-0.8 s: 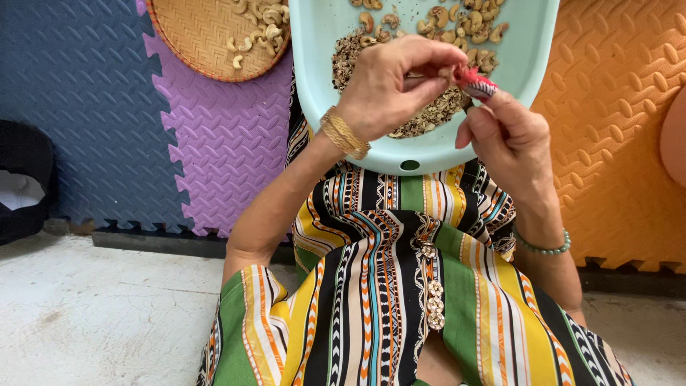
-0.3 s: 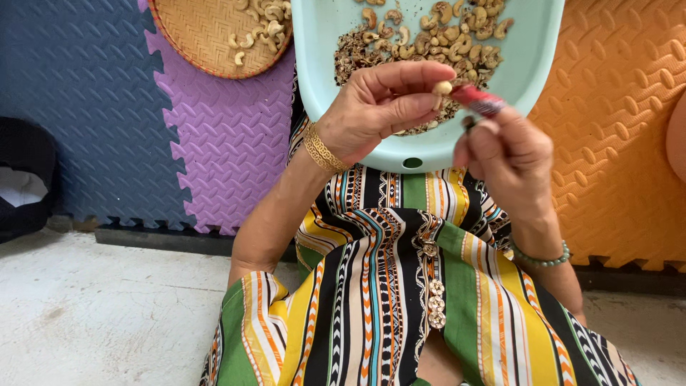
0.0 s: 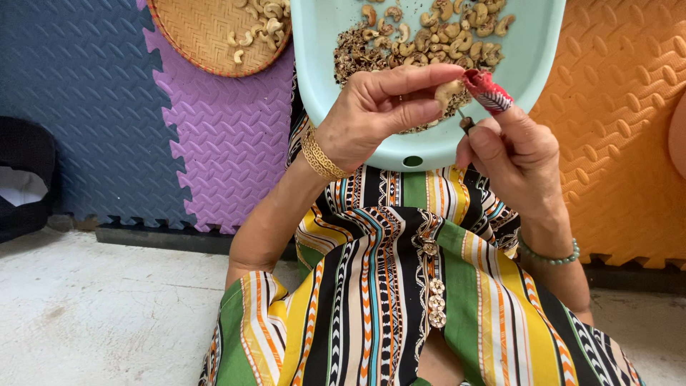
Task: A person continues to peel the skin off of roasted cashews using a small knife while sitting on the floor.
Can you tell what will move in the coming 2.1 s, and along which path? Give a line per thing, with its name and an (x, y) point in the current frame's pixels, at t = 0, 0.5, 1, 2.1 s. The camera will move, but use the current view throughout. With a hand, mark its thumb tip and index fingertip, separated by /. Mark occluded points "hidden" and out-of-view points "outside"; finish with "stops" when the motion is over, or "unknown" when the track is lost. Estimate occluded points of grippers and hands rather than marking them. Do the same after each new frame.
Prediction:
small dark-handled knife: (466, 124) (467, 122) (470, 115) (484, 121)
right hand: (477, 130)/(474, 83) (474, 127)/(472, 87) (482, 121)/(464, 119) (496, 124)/(482, 74)

